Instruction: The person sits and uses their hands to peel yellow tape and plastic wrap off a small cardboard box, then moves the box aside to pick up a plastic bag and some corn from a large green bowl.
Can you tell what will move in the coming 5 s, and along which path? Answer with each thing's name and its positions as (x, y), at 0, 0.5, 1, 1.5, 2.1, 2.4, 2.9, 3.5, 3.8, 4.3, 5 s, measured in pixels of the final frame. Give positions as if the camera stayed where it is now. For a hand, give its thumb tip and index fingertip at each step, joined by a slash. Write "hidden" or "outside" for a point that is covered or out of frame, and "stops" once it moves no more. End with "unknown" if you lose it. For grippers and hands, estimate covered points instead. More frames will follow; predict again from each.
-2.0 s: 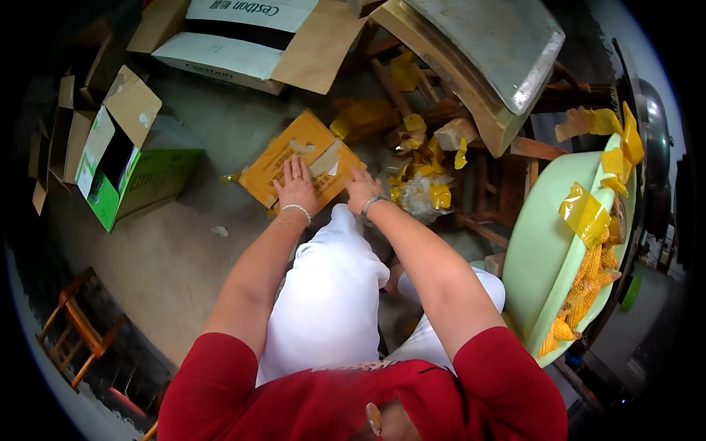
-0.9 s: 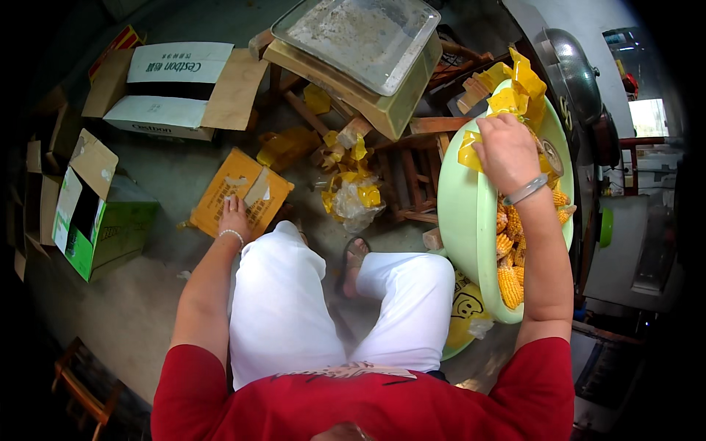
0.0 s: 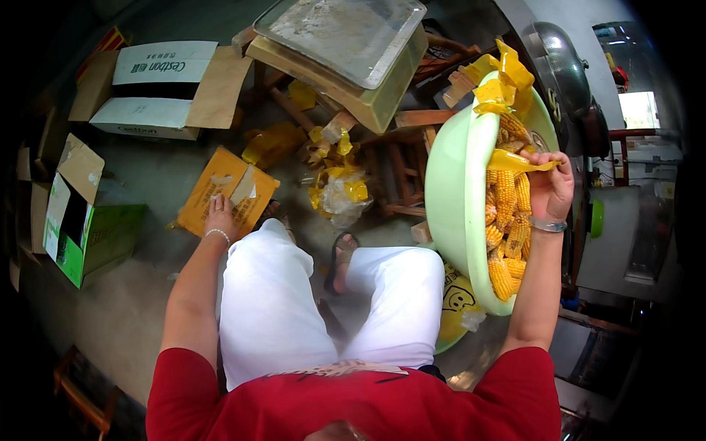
long yellow tape strip: (516, 163) (537, 187) (561, 156) (499, 142) (350, 179) (275, 197) (253, 202) (249, 207) (248, 207) (249, 203) (241, 200)
right hand: (552, 168)/(554, 157) (600, 184)/(604, 175) (611, 151)/(613, 135) (519, 122)/(507, 108) (278, 180)/(276, 180) (265, 188)/(258, 181) (245, 192)/(235, 182) (244, 196)/(236, 189) (243, 196)/(234, 188) (240, 192)/(230, 187) (243, 200)/(229, 185)

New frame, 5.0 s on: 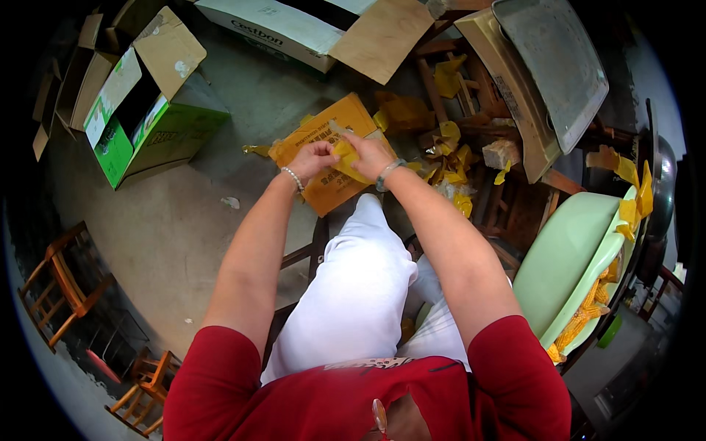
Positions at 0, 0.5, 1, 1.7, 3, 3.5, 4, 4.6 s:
long yellow tape strip: (350, 160) (358, 161) (363, 155) (363, 154) (341, 158) (336, 158) stops
left hand: (339, 160)/(335, 157) (316, 150)/(315, 149) (306, 151)/(306, 150) (302, 154)/(302, 152) (294, 182)/(294, 182) (288, 187)/(287, 188) (289, 187)/(288, 189) (295, 195)/(293, 195)
right hand: (354, 163)/(344, 138) (403, 179)/(404, 170) (416, 159)/(416, 158) (426, 153)/(424, 151) (392, 125)/(391, 125) (382, 125)/(387, 125) (379, 125)/(384, 123) (376, 133)/(376, 125)

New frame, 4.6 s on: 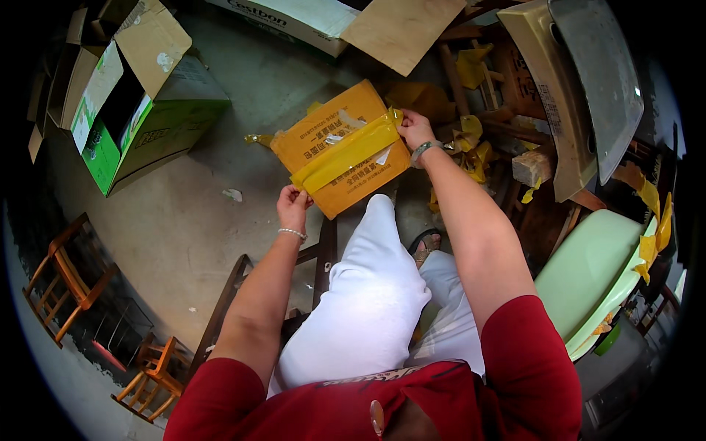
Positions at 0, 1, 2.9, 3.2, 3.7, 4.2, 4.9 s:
long yellow tape strip: (347, 152) (347, 152) (348, 150) (348, 149) (329, 157) (323, 160) (324, 160)
left hand: (303, 188)/(301, 188) (304, 177)/(300, 174) (303, 174)/(302, 172) (313, 182)/(309, 180) (397, 147)/(396, 127) (401, 147)/(392, 133) (399, 150)/(393, 132)
right hand: (393, 123)/(393, 114) (386, 138)/(385, 119) (397, 140)/(393, 135) (401, 134)/(398, 127) (401, 113)/(391, 92) (404, 113)/(398, 110) (417, 126)/(411, 122)

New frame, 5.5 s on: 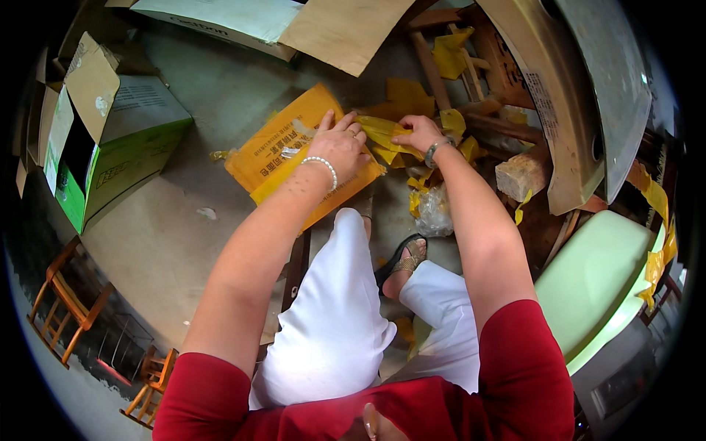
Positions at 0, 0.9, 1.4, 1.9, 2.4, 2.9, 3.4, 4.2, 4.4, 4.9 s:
long yellow tape strip: (286, 176) (288, 173) (286, 174) (286, 174) (327, 159) (281, 181) (283, 176) (285, 170) (341, 143) (337, 152)
crumpled yellow tape piece: hidden hidden hidden hidden hidden hidden hidden hidden (379, 134) (390, 180)
left hand: (367, 156)/(362, 135) (371, 151)/(364, 133) (371, 152)/(364, 133) (370, 152)/(361, 133) (345, 135)/(356, 119) (340, 140)/(336, 128) (351, 124)/(351, 114) (350, 120)/(352, 119) (349, 118)/(348, 117) (345, 113)/(344, 104)
right hand: (394, 141)/(398, 128) (427, 142)/(430, 141) (428, 153)/(431, 146) (488, 180)/(490, 181) (496, 172)/(500, 167) (396, 109)/(385, 90) (366, 124)/(365, 117) (372, 113)/(372, 115) (394, 125)/(393, 124) (386, 165)/(369, 132)

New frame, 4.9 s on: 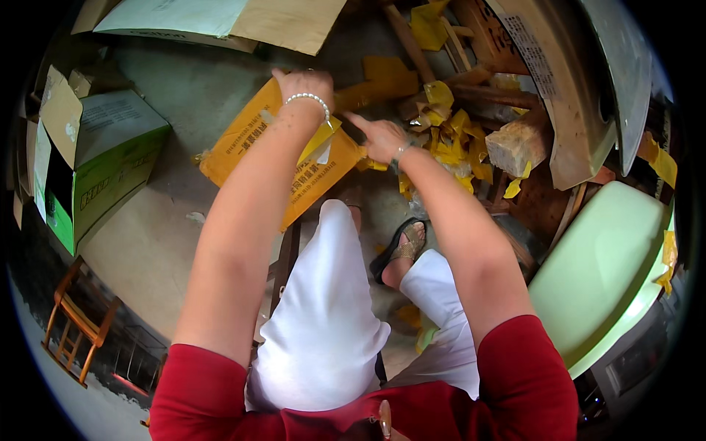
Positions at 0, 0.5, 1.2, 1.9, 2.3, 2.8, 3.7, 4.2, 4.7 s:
small orange cardboard box: (282, 151) (285, 149) (280, 152) (283, 152) (278, 151) (276, 152) (267, 155) stops
long yellow tape strip: (314, 140) (321, 135) (288, 158) (292, 156) (295, 155) (295, 155) (287, 156) stops
crumpled yellow tape piece: (375, 163) (381, 154) (374, 164) (379, 154) (392, 171) (382, 174) (405, 176) (384, 174) (384, 190)
left hand: (317, 98)/(316, 89) (316, 129)/(323, 107) (244, 210)/(224, 193) (248, 201)/(247, 199) (251, 196)/(252, 190) (251, 192)/(253, 186) (272, 209)/(278, 213) (258, 191)/(258, 199) (292, 133)/(305, 128)
right hand: (369, 148)/(347, 115) (372, 136)/(335, 117) (381, 151)/(343, 113) (386, 143)/(349, 108) (387, 148)/(356, 127) (386, 159)/(351, 124) (413, 178)/(412, 169) (391, 176)/(389, 164) (392, 191)/(390, 182)

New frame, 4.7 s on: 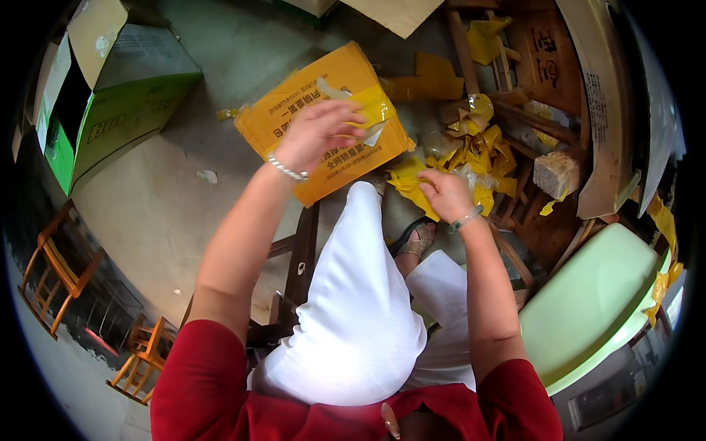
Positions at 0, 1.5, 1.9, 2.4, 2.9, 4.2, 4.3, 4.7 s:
crumpled yellow tape piece: (414, 184) (408, 176) (398, 157) (420, 149) (392, 151) (389, 149) (390, 154) (402, 169)
left hand: (344, 108)/(355, 106) (348, 152)/(345, 128) (365, 145)/(363, 119) (371, 156)/(375, 160) (371, 149)/(369, 146) (375, 185)/(369, 173) (373, 186)/(368, 175) (380, 191)/(378, 187)
right hand: (422, 186)/(420, 178) (431, 173)/(427, 173) (423, 176)/(420, 170) (432, 169)/(436, 161) (396, 194)/(402, 171) (411, 175)/(407, 174) (425, 164)/(409, 163) (424, 153)/(420, 164)

